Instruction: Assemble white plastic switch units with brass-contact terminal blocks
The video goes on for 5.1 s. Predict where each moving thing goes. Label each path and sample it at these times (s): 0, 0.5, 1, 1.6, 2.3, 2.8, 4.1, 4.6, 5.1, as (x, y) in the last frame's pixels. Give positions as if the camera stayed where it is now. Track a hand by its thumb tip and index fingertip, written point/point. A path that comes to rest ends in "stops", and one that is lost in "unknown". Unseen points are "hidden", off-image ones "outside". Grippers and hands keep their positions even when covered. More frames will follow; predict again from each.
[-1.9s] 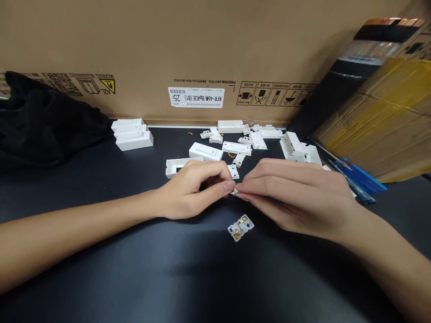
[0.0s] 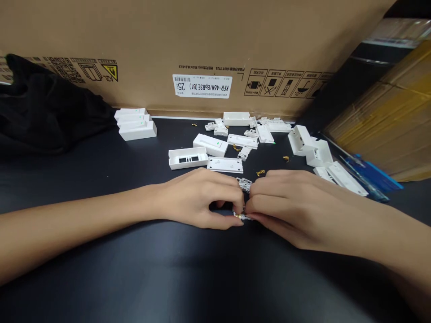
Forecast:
white terminal block with brass contacts: (242, 216) (248, 221) (248, 223) (250, 220) (251, 215) (250, 217) (248, 213) (253, 213) (253, 214)
left hand: (242, 224)/(238, 219) (240, 219)/(239, 221) (238, 215)/(238, 218) (238, 219)/(239, 219) (245, 223)/(237, 219) (246, 223)/(247, 223) (242, 213)/(245, 213) (241, 212)/(245, 213) (243, 214)/(241, 213)
right hand: (257, 208)/(262, 223) (260, 211)/(267, 230) (260, 223)/(272, 236) (261, 228)/(270, 238) (267, 233)/(273, 241) (263, 231)/(279, 243) (261, 226)/(263, 230) (269, 227)/(263, 226) (267, 222)/(270, 230)

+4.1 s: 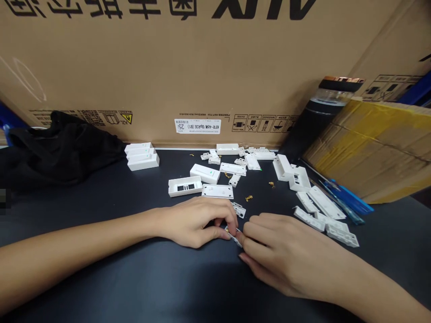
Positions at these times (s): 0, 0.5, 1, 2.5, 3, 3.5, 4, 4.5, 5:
left hand: (230, 237)/(232, 237) (229, 237)/(233, 237) (230, 238)/(230, 238) (234, 240)/(232, 232) (230, 232)/(226, 229) (233, 236)/(227, 231) (231, 235)/(232, 238) (235, 236)/(228, 234) (232, 234)/(229, 234)
right hand: (245, 249)/(249, 254) (252, 250)/(249, 250) (252, 246)/(255, 253) (247, 247)/(244, 251) (251, 240)/(243, 244) (253, 232)/(243, 239) (255, 244)/(244, 249) (254, 244)/(248, 252) (245, 242)/(247, 247)

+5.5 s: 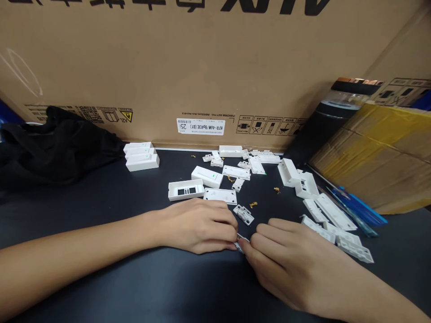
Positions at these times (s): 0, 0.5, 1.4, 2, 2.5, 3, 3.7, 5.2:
open white switch housing with slots: (186, 189) (186, 189) (186, 189) (186, 189) (186, 189) (175, 190) (185, 189) (185, 189)
left hand: (236, 247)/(230, 244) (237, 248)/(235, 243) (236, 248)/(233, 243) (229, 252)/(236, 244) (226, 251)/(238, 241) (221, 206)/(224, 203) (192, 164)/(194, 167) unknown
right hand: (251, 255)/(256, 265) (249, 251)/(256, 263) (253, 250)/(254, 257) (260, 220)/(250, 213) (257, 227)/(244, 216) (272, 213)/(263, 209) (241, 179)/(240, 184) (245, 187)/(244, 188)

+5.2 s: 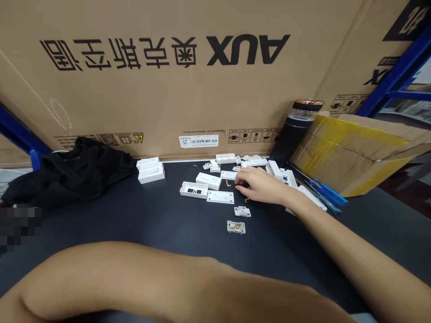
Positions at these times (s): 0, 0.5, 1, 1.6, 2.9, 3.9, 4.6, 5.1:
flat white cover plate: (220, 196) (220, 196) (220, 197) (221, 197) (217, 202) (214, 205) (224, 199) (224, 199)
open white switch housing with slots: (194, 190) (194, 190) (194, 190) (183, 184) (180, 186) (189, 189) stops
small brass contact: (228, 184) (228, 184) (228, 184) (231, 189) (241, 191) stops
right hand: (238, 185)/(238, 186) (237, 180)/(236, 181) (231, 180)/(225, 182) (234, 189)/(236, 191) (252, 200)/(253, 198) (283, 177)/(281, 177) (265, 207)/(269, 202) (251, 192)/(252, 193)

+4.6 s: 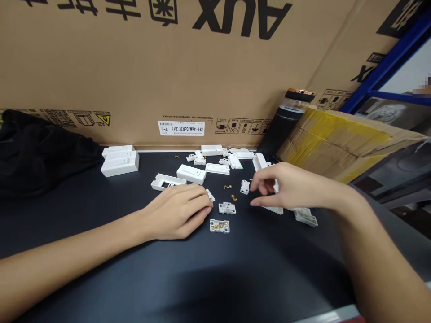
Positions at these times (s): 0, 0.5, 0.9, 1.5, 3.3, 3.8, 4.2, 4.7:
white terminal block plate: (227, 208) (227, 208) (227, 208) (227, 208) hidden (218, 208) stops
flat white cover plate: (209, 195) (209, 194) (209, 194) (210, 194) (194, 196) hidden hidden hidden
right hand: (252, 203)/(256, 198) (239, 188)/(240, 188) (244, 159)/(240, 161) (291, 197)/(281, 196) (243, 209)/(238, 209) (233, 202)/(228, 200) (219, 203)/(219, 203) (220, 202)/(219, 204)

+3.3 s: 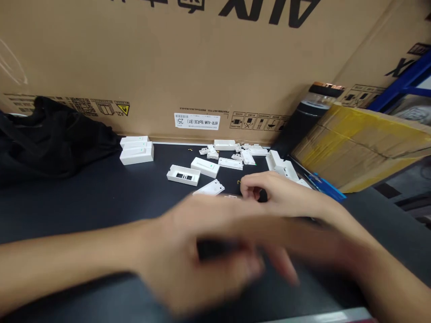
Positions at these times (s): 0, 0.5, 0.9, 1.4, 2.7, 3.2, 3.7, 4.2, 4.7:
narrow white plastic housing: hidden hidden hidden hidden (287, 205) (265, 187) (244, 197) stops
right hand: (259, 204)/(255, 205) (249, 197)/(244, 195) (236, 197)/(236, 197) (237, 196)/(235, 198) (285, 199)/(292, 194) (266, 196)/(264, 193) (246, 202)/(239, 205) (244, 202)/(238, 205) (244, 203)/(241, 209)

